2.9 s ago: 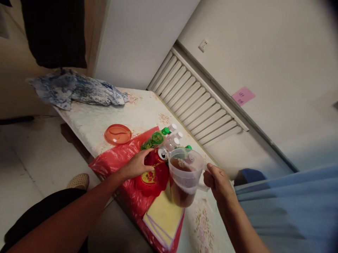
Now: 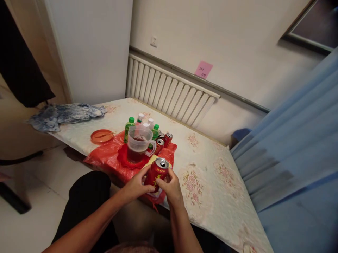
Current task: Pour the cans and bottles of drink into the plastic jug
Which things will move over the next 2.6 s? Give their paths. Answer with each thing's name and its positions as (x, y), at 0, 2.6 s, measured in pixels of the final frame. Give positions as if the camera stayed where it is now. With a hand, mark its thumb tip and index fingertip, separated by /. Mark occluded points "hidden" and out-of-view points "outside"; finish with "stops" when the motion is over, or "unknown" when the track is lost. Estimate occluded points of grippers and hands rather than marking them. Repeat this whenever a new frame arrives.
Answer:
red drink can: (157, 173) (181, 177)
right hand: (156, 180)/(160, 165) (180, 180)/(184, 172)

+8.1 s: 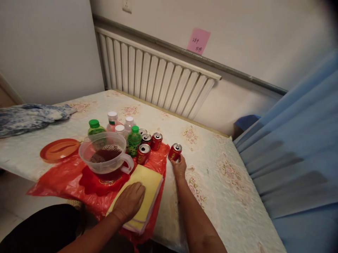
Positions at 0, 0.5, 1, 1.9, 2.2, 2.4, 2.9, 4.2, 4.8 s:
red drink can: (143, 154) (143, 154) (143, 154) (143, 154) (143, 154) (143, 154) (143, 154) (142, 212) (63, 186)
left hand: (143, 192)/(143, 194) (142, 191)/(143, 194) (142, 192)/(143, 194) (142, 192)/(143, 194) (142, 192)/(143, 194) (142, 192)/(143, 195) (141, 193)/(142, 195) (133, 235)/(140, 197) (57, 204)/(55, 181)

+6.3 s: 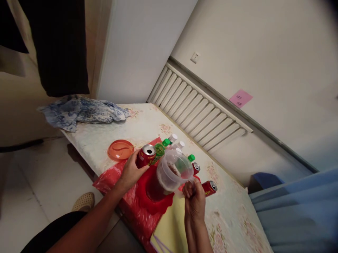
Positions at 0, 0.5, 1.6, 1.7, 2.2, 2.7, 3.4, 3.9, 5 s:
clear plastic jug: (170, 175) (187, 182) (192, 189) stops
red drink can: (145, 157) (152, 160) (160, 168) stops
left hand: (147, 164)/(142, 149) (152, 169)/(149, 154) (156, 177)/(157, 160) stops
right hand: (195, 178)/(194, 189) (217, 172)/(220, 191) (213, 169)/(219, 185) (212, 169)/(219, 184) (210, 168)/(217, 182) stops

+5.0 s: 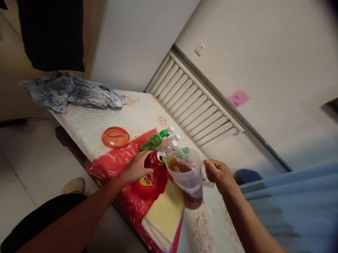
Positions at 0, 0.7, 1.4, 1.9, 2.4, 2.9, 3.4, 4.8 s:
clear plastic jug: (186, 178) (186, 178) (185, 179) (185, 178) (183, 176) (169, 165) stops
red drink can: (155, 160) (155, 160) (155, 160) (155, 160) (154, 157) (146, 149) (145, 150) (147, 156)
left hand: (151, 168)/(153, 152) (151, 168)/(153, 152) (151, 169)/(154, 153) (151, 169)/(154, 153) (150, 166)/(152, 150) (146, 157)/(144, 142) (144, 157)/(143, 142) (147, 165)/(146, 148)
right hand: (204, 159)/(210, 172) (203, 159)/(210, 172) (202, 159)/(209, 172) (201, 159)/(208, 173) (210, 164)/(212, 180) (197, 164)/(195, 176) (189, 171)/(186, 180) (191, 172)/(184, 182)

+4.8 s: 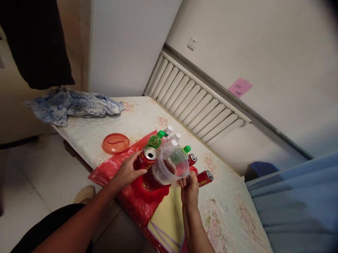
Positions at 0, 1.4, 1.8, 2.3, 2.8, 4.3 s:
red drink can: (146, 159) (149, 177) (178, 206) (193, 228) (194, 235) (199, 246)
left hand: (146, 169)/(144, 151) (145, 191)/(146, 165) (179, 223)/(173, 188) (200, 244)/(187, 208) (193, 252)/(188, 214) outside/(194, 223)
right hand: (193, 171)/(187, 182) (200, 177)/(193, 175) (185, 228)/(192, 199) (192, 247)/(200, 210) outside/(199, 218) outside/(201, 221)

